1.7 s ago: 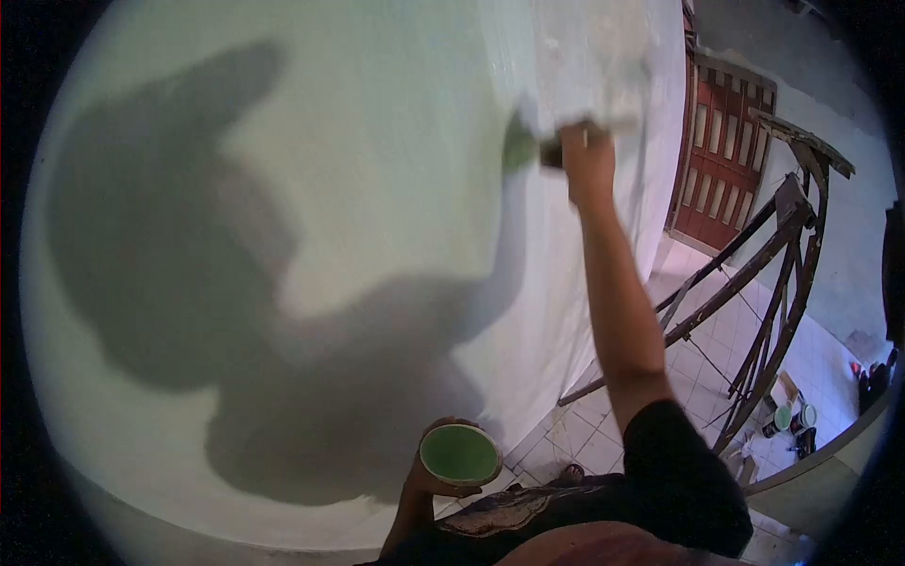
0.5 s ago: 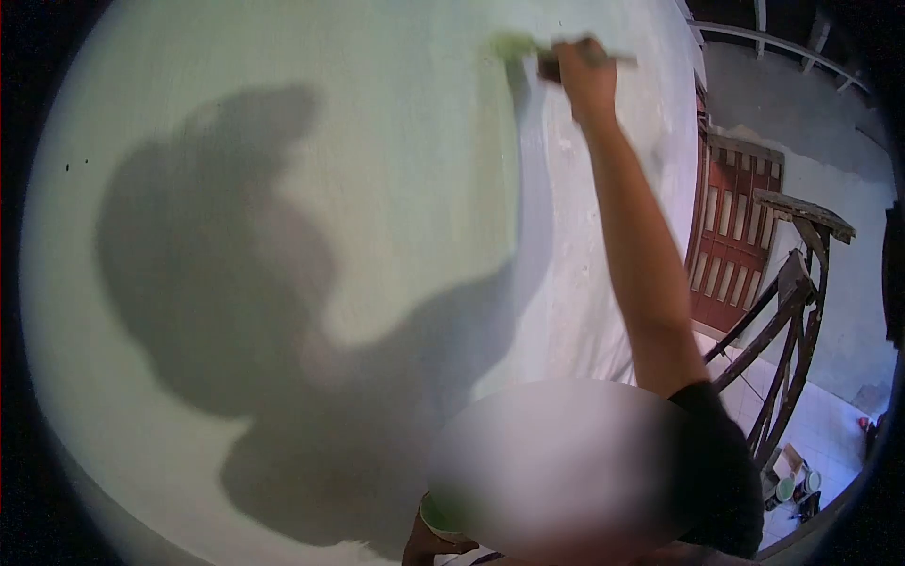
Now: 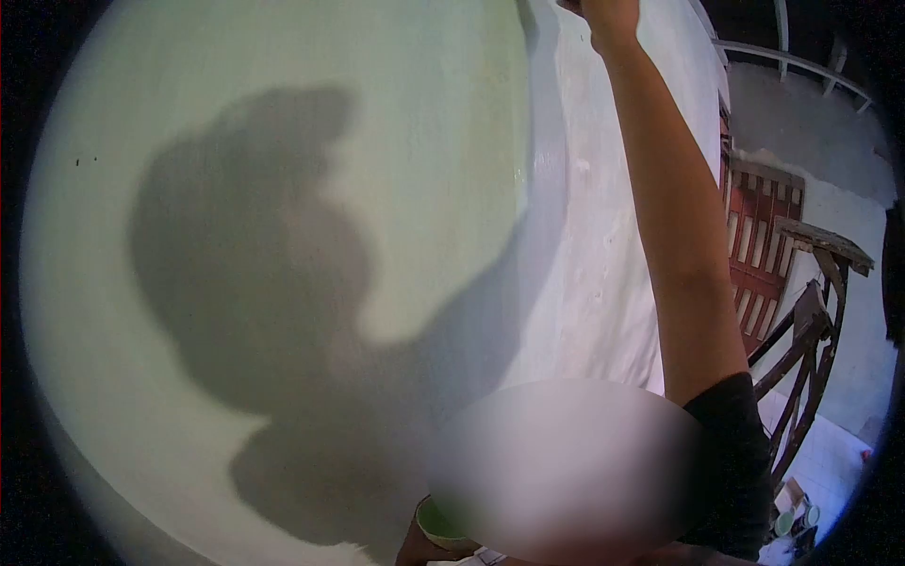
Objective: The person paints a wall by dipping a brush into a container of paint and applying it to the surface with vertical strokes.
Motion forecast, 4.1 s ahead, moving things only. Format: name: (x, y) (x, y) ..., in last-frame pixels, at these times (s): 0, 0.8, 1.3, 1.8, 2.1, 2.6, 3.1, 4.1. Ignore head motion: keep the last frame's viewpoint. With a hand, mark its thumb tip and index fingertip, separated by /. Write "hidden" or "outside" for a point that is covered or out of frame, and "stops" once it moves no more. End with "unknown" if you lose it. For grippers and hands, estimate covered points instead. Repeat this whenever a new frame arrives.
small plastic container of green paint: hidden (476, 531) (482, 525) (472, 537) (455, 544) (478, 542) (477, 548) outside
wide paintbrush: (577, 216) (560, 382) (560, 415) (537, 490) (563, 443) (536, 482) (578, 380) hidden
right hand: outside (564, 374)/(572, 377) (565, 420)/(571, 419) (540, 490)/(541, 489) (571, 452)/(573, 447) (542, 480)/(544, 481) (587, 394)/(591, 392) (602, 93)/(596, 103)

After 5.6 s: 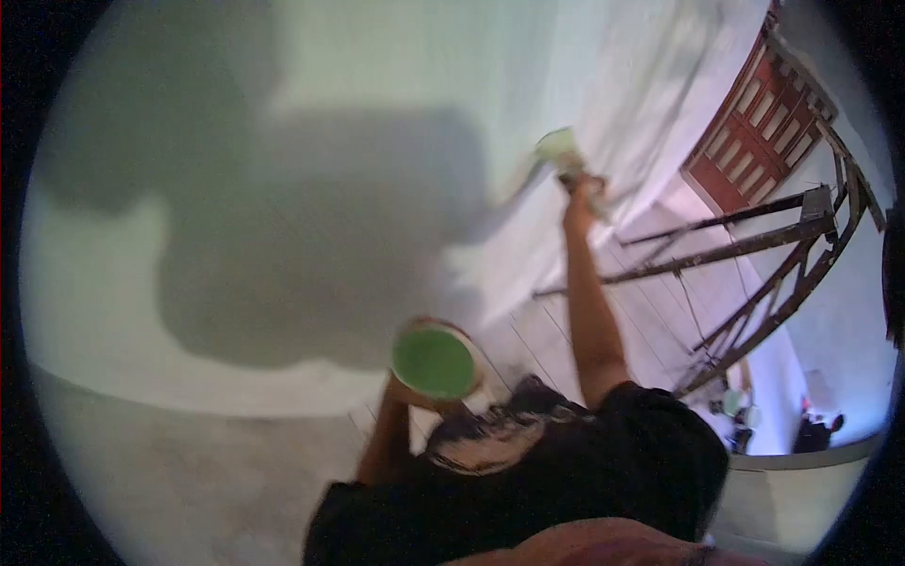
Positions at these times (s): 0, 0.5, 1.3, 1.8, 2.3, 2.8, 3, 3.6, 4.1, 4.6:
small plastic container of green paint: (436, 361) (560, 409) (653, 420) (652, 427) (647, 433) (572, 486) (544, 492) (512, 509) (495, 503) (508, 521)
wide paintbrush: (571, 167) (569, 332) (613, 348) (611, 357) (633, 358) (616, 381) (617, 406) (577, 462) (587, 460) (581, 535)
left hand: (441, 410)/(425, 321) (577, 443)/(535, 366) (661, 450)/(642, 392) (667, 452)/(634, 402) (658, 462)/(629, 408) (582, 514)/(549, 463) (552, 520)/(521, 470) (523, 531)/(495, 491) (505, 526)/(476, 482) (514, 541)/(489, 496)
right hand: (586, 172)/(589, 173) (572, 326)/(572, 326) (622, 342)/(618, 340) (622, 349)/(615, 349) (646, 354)/(639, 352) (636, 383)/(627, 376) (641, 411)/(630, 400) (607, 460)/(596, 446) (618, 467)/(617, 440) (613, 539)/(621, 523)

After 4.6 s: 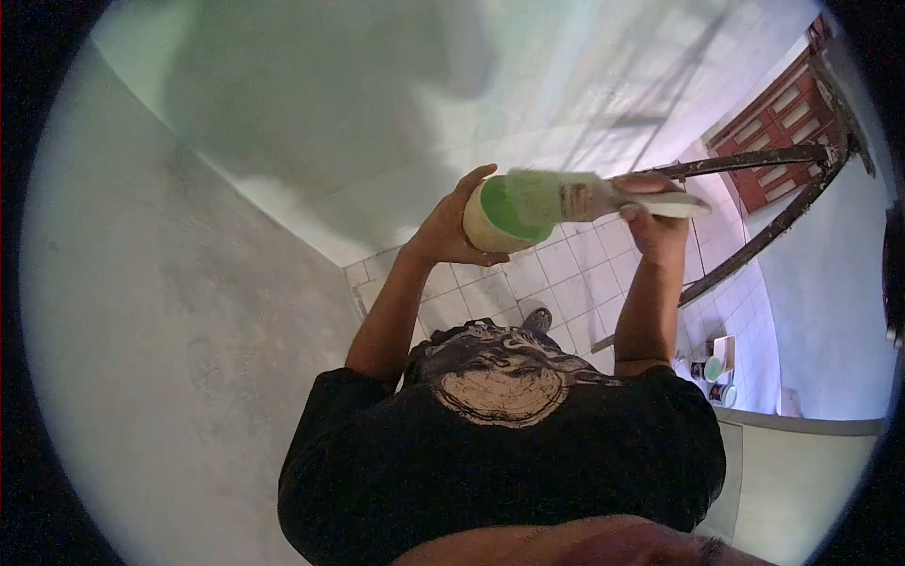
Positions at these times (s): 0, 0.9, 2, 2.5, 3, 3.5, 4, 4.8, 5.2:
small plastic container of green paint: (503, 216) (512, 259) hidden (503, 255) (502, 251) (509, 262) (501, 252) (510, 204) (512, 131)
wide paintbrush: (587, 197) (558, 255) (520, 263) (555, 240) (556, 236) (552, 251) (558, 240) (566, 190) (564, 123)
left hand: (504, 264)/(491, 168) (506, 300)/(500, 206) unknown
right hand: (622, 208)/(628, 181) (578, 267)/(576, 245) (522, 270)/(516, 249) (551, 250)/(552, 228) (573, 244)/(576, 227) (555, 261)/(546, 243) (569, 257)/(571, 239) (588, 207)/(595, 199) (578, 135)/(586, 131)

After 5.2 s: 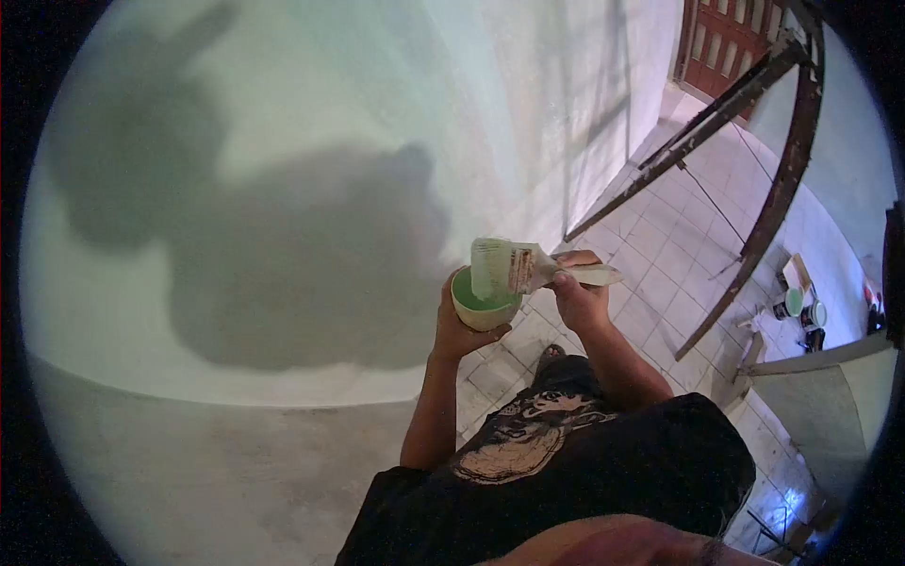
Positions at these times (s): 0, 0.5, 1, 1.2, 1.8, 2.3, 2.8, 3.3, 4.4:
small plastic container of green paint: (485, 300) (460, 224) (422, 250) (413, 247) (413, 245) (402, 254) (392, 258) (388, 266) (398, 245)
wide paintbrush: (532, 269) (504, 171) (476, 114) (481, 143) (493, 170) (474, 90) (507, 209) (504, 185) (513, 173)
left hand: (509, 326)/(463, 269) (481, 252)/(446, 204) (433, 285)/(418, 221) (424, 282)/(413, 217) (421, 284)/(413, 215) (410, 293)/(401, 220) (402, 294)/(399, 227) (376, 249)/(393, 230) (385, 225)/(401, 209)
right hand: (553, 276)/(561, 263) (527, 173)/(530, 171) (493, 123)/(493, 121) (495, 150)/(498, 150) (504, 174)/(508, 174) (483, 90)/(486, 93) (514, 206)/(516, 208) (503, 181)/(503, 185) (525, 178)/(525, 179)

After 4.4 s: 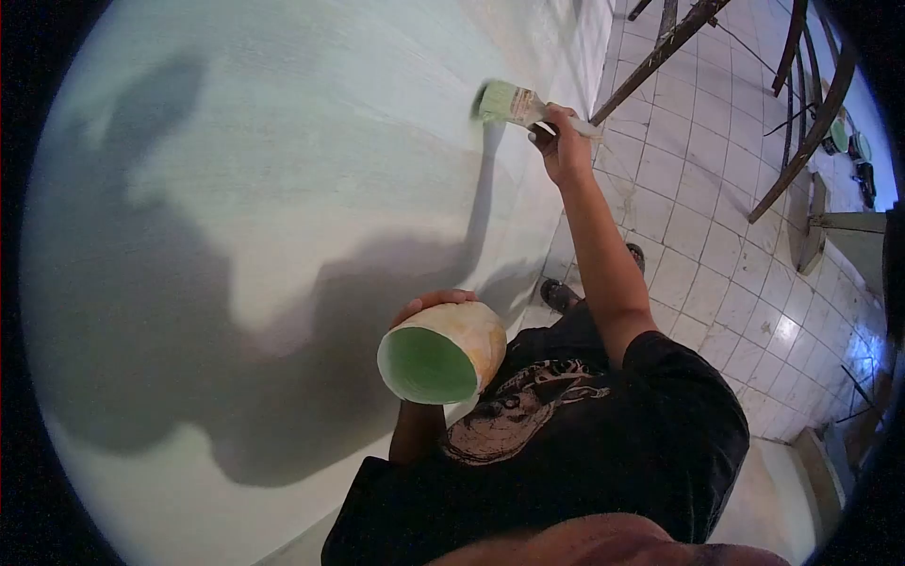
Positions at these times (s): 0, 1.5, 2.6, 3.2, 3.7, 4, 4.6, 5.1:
small plastic container of green paint: (441, 352) (455, 340) (431, 367) (442, 366) (425, 377) (429, 379) (409, 391) (438, 391)
wide paintbrush: (527, 109) (513, 118) (311, 16) (483, 105) (321, 29) (493, 102) (484, 133) (547, 177)
left hand: (406, 329)/(413, 296) (428, 339)/(427, 290) (414, 357)/(400, 310) (468, 405)/(413, 320) (448, 407)/(391, 336) (469, 410)/(397, 341) (384, 401)/(375, 340) (438, 406)/(410, 342)
right hand: (549, 111)/(548, 111) (518, 112)/(520, 113) outside (486, 93)/(493, 88) (355, 9)/outside (494, 85)/(503, 86) (502, 133)/(509, 131) (547, 176)/(551, 176)

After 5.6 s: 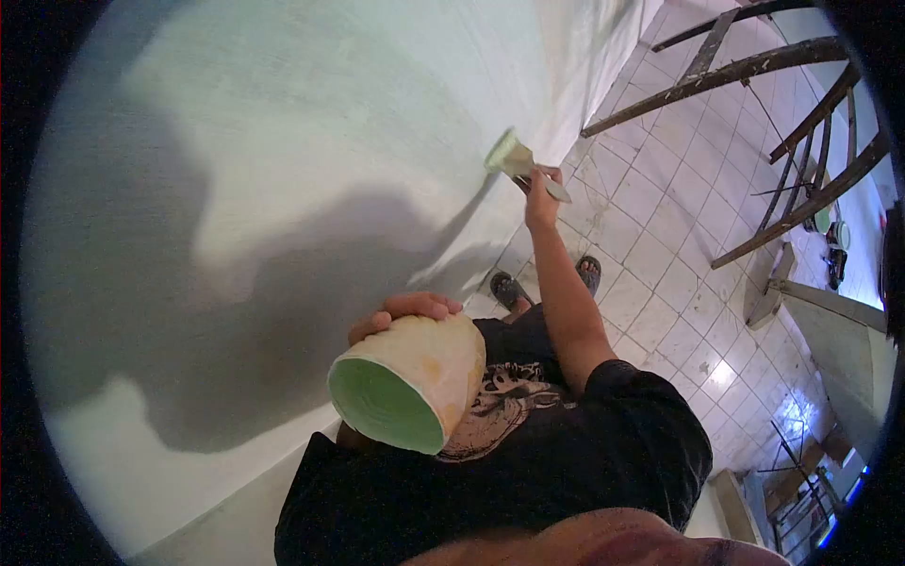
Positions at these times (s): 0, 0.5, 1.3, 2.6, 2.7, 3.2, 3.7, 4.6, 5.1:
small plastic container of green paint: (407, 382) (389, 378) (415, 376) (407, 386) (397, 392) (380, 384) (395, 382) (417, 383) (427, 399)
wide paintbrush: (523, 164) (527, 136) (531, 84) (540, 155) (536, 128) (541, 122) (544, 133) (519, 144) (531, 163)
left hand: (399, 393)/(384, 325) (369, 369)/(366, 321) (398, 366)/(391, 305) (379, 372)/(385, 329) (367, 372)/(375, 332) (349, 349)/(364, 316) (351, 367)/(378, 321) (397, 391)/(391, 325) (413, 400)/(405, 339)
right hand: (535, 170)/(541, 169) (533, 140)/(539, 141) (550, 94)/(555, 91) (543, 152)/(547, 154) (537, 125)/(541, 128) (556, 127)/(563, 128) (550, 136)/(556, 134) (542, 159)/(547, 159) (535, 165)/(538, 166)

